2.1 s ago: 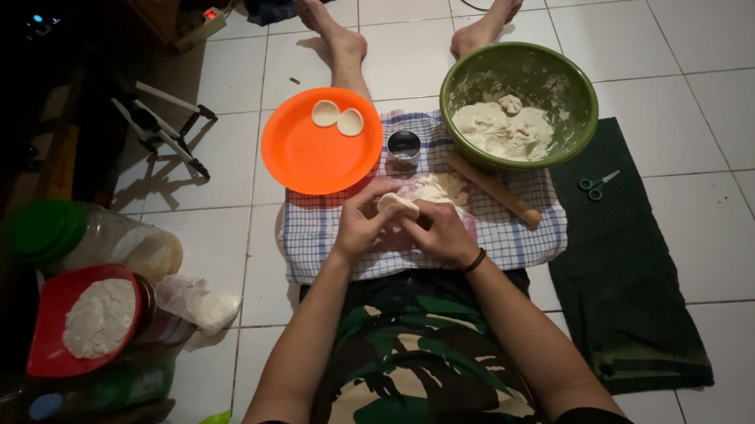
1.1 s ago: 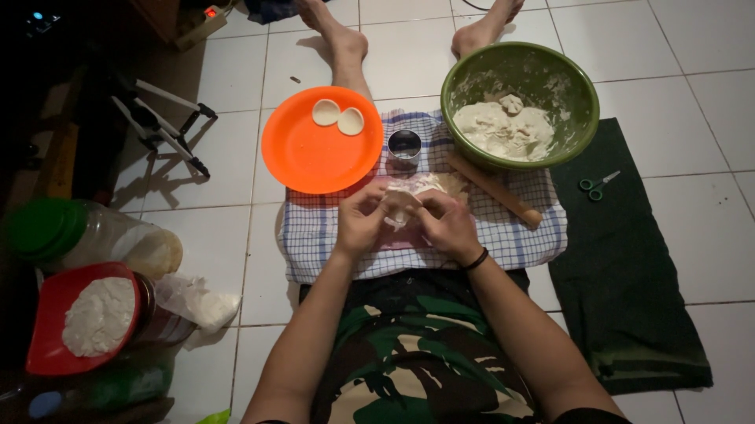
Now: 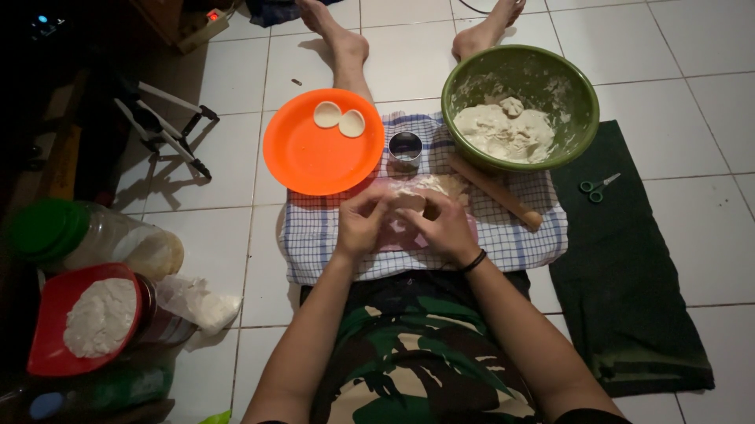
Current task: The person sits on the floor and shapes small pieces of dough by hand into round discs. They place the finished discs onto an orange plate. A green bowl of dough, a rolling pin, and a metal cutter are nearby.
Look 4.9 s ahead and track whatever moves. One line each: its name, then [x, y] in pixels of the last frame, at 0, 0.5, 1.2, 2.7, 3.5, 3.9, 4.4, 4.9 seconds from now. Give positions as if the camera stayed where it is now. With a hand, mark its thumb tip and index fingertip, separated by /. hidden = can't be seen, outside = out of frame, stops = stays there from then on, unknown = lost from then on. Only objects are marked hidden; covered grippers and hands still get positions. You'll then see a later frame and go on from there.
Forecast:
left hand: [395, 194]/[397, 190] [402, 205]/[399, 201] [389, 196]/[390, 183] [401, 203]/[400, 205] [402, 196]/[400, 200] [400, 198]/[396, 196] [387, 193]/[390, 190] [388, 192]/[387, 190]
right hand: [396, 211]/[408, 197] [402, 218]/[401, 208] [405, 204]/[410, 193] [393, 220]/[401, 201] [420, 196]/[418, 196] [398, 218]/[398, 206] [410, 210]/[407, 195] [404, 208]/[408, 187]

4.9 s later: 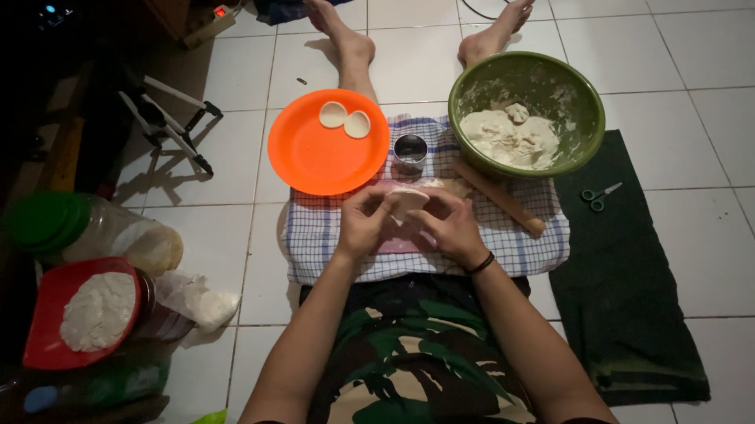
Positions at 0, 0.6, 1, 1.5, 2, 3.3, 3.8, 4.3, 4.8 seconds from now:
left hand: [394, 194]/[394, 192] [408, 208]/[399, 182] [410, 209]/[406, 186] [403, 200]/[404, 197] stops
right hand: [410, 210]/[414, 190] [405, 208]/[409, 193] [415, 204]/[414, 200] [405, 216]/[406, 207] [408, 207]/[414, 193] [406, 199]/[407, 202] [406, 212]/[410, 198] [406, 210]/[410, 202] [414, 203]/[416, 189]

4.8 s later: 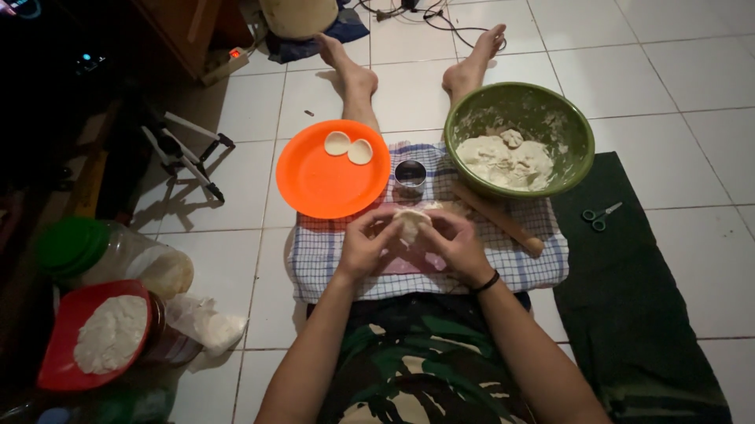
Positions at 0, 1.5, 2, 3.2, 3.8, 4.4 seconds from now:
left hand: [401, 221]/[397, 208] [393, 203]/[401, 198] [402, 210]/[396, 191] [402, 217]/[393, 187] [402, 222]/[391, 188] [408, 221]/[403, 204]
right hand: [414, 226]/[416, 212] [424, 223]/[420, 211] [428, 229]/[415, 216] [410, 234]/[409, 226] [412, 228]/[410, 226] [418, 223]/[428, 187]

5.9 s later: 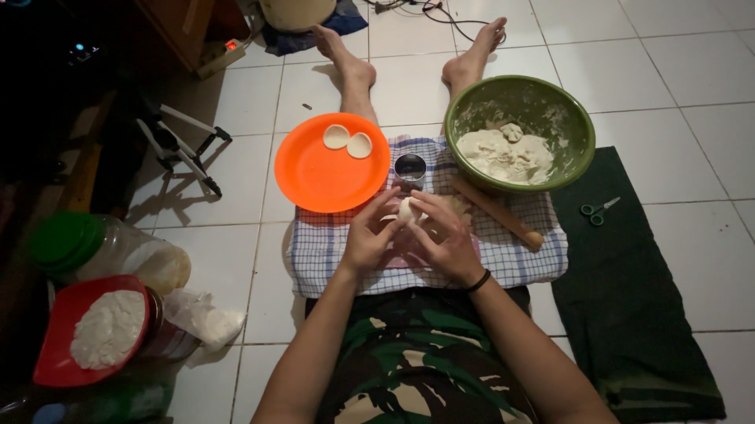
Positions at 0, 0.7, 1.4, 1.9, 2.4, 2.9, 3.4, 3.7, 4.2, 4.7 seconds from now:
small piece of white dough: [408, 211] [414, 213] [407, 223] [408, 217] [401, 214] [413, 219] [399, 224] [401, 224] [395, 226] [411, 220]
left hand: [407, 222]/[397, 183] [406, 217]/[405, 190] [413, 226]/[414, 210] [412, 226]/[406, 192] [395, 211]/[393, 201] [409, 224]/[407, 199] [392, 211]/[392, 212] [402, 221]/[404, 199] [404, 219]/[398, 216] [403, 219]/[400, 209]
right hand: [410, 226]/[409, 201] [408, 225]/[412, 201] [411, 237]/[405, 202] [411, 229]/[415, 204] [409, 228]/[413, 209] [409, 227]/[414, 224] [401, 241]/[408, 229] [411, 237]/[412, 236] [396, 244]/[404, 230] [415, 221]/[416, 223]

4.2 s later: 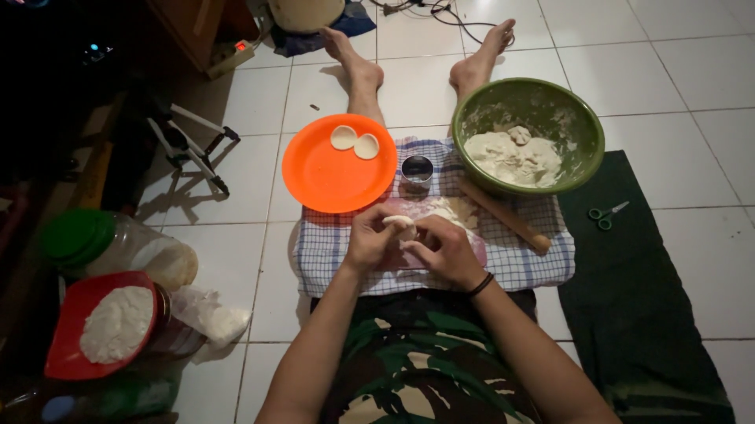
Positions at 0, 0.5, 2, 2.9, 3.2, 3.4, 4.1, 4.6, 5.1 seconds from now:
small piece of white dough: [401, 225] [418, 219] [408, 225] [408, 219] [410, 217] [413, 217] [413, 222] [417, 216] [409, 225]
left hand: [411, 219]/[405, 215] [410, 218]/[407, 208] [408, 214]/[403, 219] [410, 214]/[406, 210] [415, 216]/[411, 208] [418, 220]/[409, 189] [401, 208]/[404, 199] [417, 219]/[407, 190] [406, 209]/[406, 197]
right hand: [402, 243]/[410, 229] [421, 221]/[423, 223] [408, 236]/[412, 226] [414, 229]/[419, 209] [416, 226]/[422, 211] [420, 222]/[425, 204] [413, 226]/[414, 207] [426, 216]/[427, 204] [414, 227]/[413, 212]

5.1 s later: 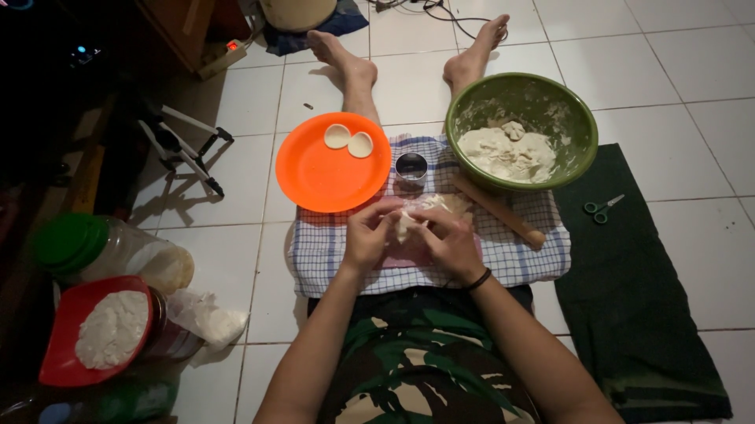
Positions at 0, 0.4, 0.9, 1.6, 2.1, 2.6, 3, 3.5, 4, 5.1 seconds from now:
small piece of white dough: [405, 224] [407, 227] [412, 220] [412, 221] [414, 227] [420, 225] [411, 218] [410, 218] [401, 227] [398, 226]
left hand: [401, 207]/[401, 195] [402, 211]/[404, 199] [408, 223]/[401, 188] [409, 218]/[411, 208] [411, 213]/[411, 210] [424, 240]/[423, 207] [412, 221]/[409, 205] [411, 223]/[405, 208] [410, 220]/[406, 219] [400, 217]/[401, 216]
right hand: [409, 226]/[408, 210] [410, 225]/[410, 216] [410, 220]/[413, 209] [412, 220]/[412, 214] [413, 217]/[416, 199] [422, 216]/[423, 214] [416, 222]/[419, 202] [413, 225]/[414, 211] [409, 233]/[406, 220] [400, 238]/[404, 225]

